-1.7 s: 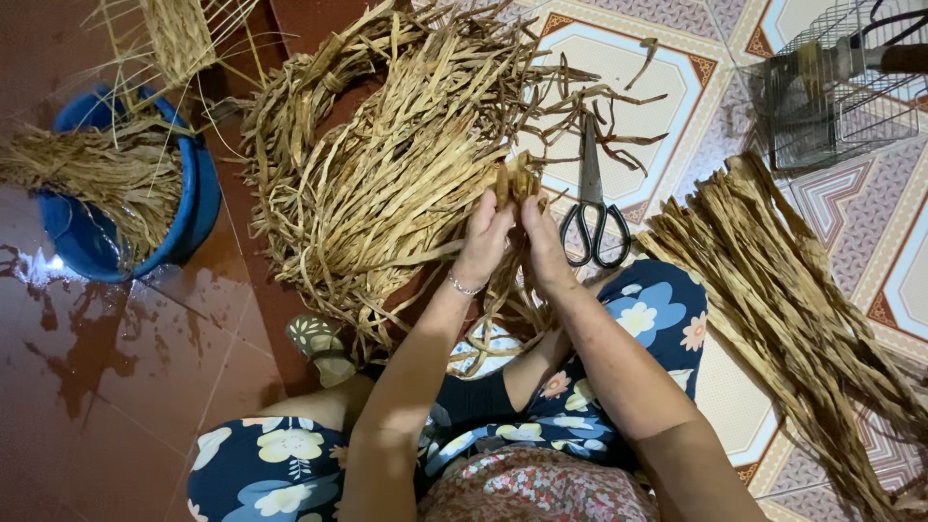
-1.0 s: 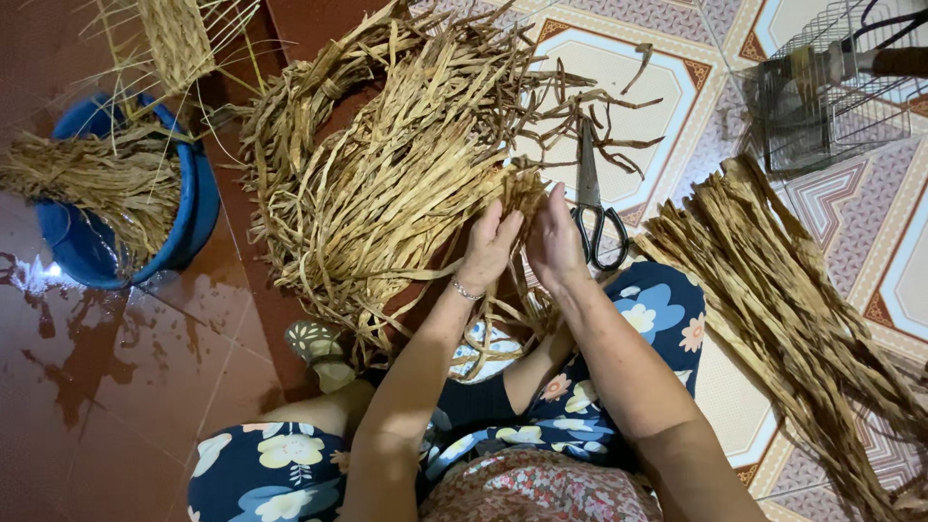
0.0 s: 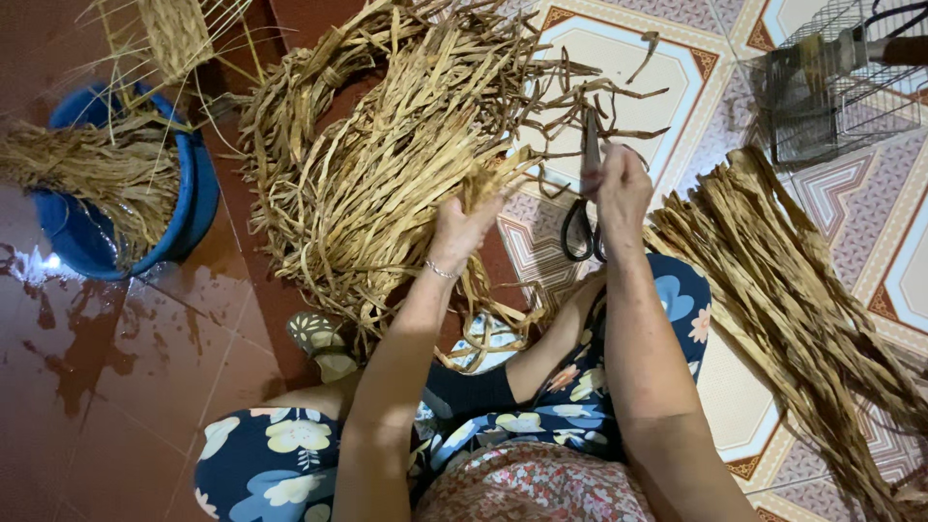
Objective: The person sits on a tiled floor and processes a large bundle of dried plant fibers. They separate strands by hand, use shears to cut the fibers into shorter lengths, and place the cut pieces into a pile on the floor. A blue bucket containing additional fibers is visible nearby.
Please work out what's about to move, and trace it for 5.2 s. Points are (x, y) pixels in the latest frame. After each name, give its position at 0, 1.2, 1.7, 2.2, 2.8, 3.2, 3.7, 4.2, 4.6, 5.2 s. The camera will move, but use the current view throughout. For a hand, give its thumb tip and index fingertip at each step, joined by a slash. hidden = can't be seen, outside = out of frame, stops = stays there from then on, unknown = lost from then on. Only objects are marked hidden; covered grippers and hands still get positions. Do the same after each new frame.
small bundle of dried fiber strands: (473, 239) (467, 205) (484, 212) (496, 213) (562, 234) (600, 248) (570, 239) stops
black-handled metal shears: (589, 186) (565, 232) (578, 223) (598, 175) (595, 152) stops
left hand: (499, 203)/(490, 214) (483, 126)/(476, 143) (517, 145)/(499, 153) (520, 175)/(517, 165) (556, 250)/(541, 170) (501, 322)/(490, 309) (492, 199)/(483, 182) (499, 192)/(493, 189) (512, 204)/(512, 196) (473, 208)/(469, 206)
right hand: (593, 160)/(591, 159) (599, 237)/(535, 218) (578, 222)/(544, 214) (569, 209)/(598, 190) (580, 189)/(555, 200) (721, 155)/(691, 183) (583, 170)/(579, 173) (554, 179)/(550, 178) (580, 169)/(570, 172) (600, 160)/(585, 181)

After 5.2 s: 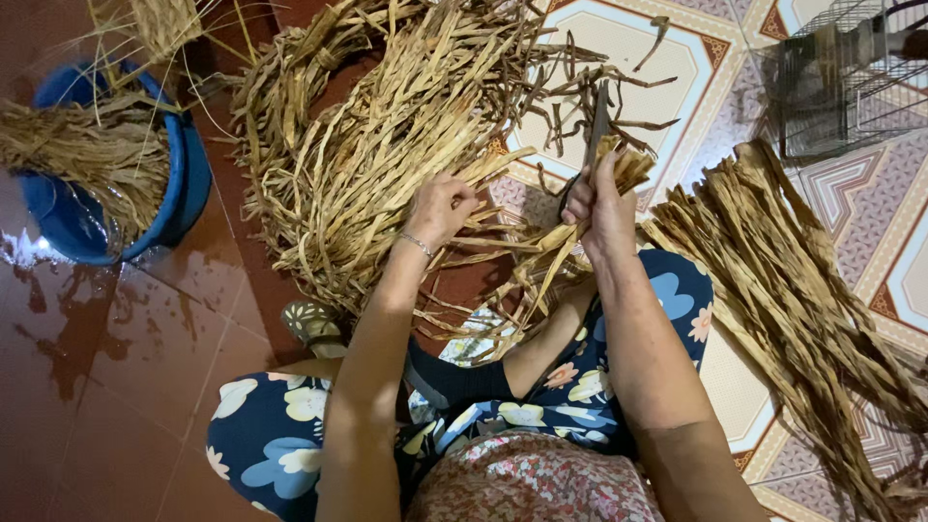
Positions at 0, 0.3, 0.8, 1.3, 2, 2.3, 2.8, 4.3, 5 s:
small bundle of dried fiber strands: (568, 232) (571, 245) (585, 254) (586, 253) (562, 239) (558, 241) (554, 240) (664, 303) (574, 257)
left hand: (473, 204)/(469, 201) (456, 230)/(451, 226) (479, 244)/(468, 235) (490, 214)/(484, 212) (527, 199)/(514, 192) (536, 205)/(530, 195) (537, 190)/(536, 181) (460, 205)/(459, 203) (496, 183)/(507, 180)
right hand: (605, 156)/(588, 177) (584, 164)/(580, 176) (598, 173)/(590, 193) (588, 178)/(588, 197) (553, 187)/(553, 180) (548, 194)/(558, 183) (544, 193)/(552, 183) (828, 206)/(792, 215) (595, 177)/(596, 195)

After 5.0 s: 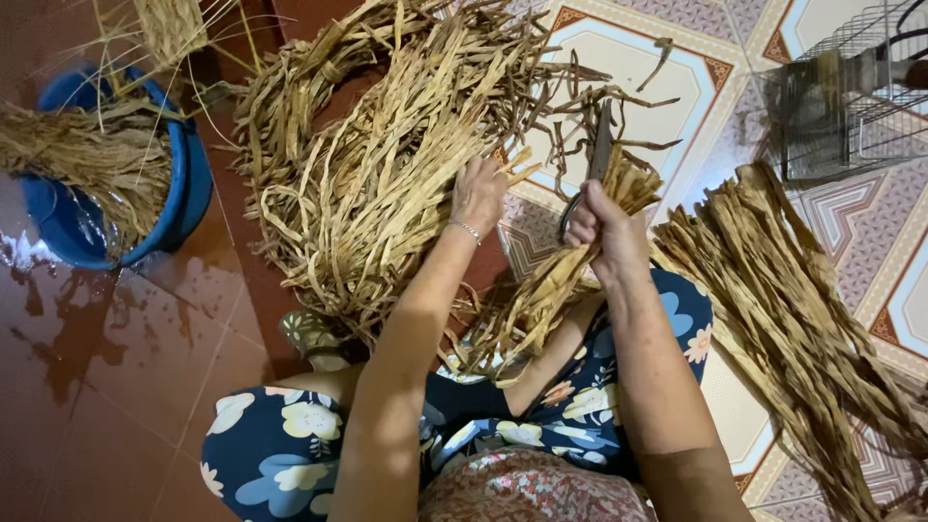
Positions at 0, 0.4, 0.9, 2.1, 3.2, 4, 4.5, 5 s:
small bundle of dried fiber strands: (568, 264) (551, 261) (537, 221) (618, 92) hidden (340, 126) (280, 153) (272, 220)
left hand: (490, 189)/(501, 186) (503, 185)/(492, 166) (448, 255)/(446, 221) (382, 255)/(363, 234) (343, 246)/(332, 228) (428, 123)/(397, 19) (7, 7)/(63, 49) (135, 213)/(172, 212)
right hand: (589, 185)/(590, 203) (560, 189)/(559, 186) (542, 150)/(542, 137) outside unknown

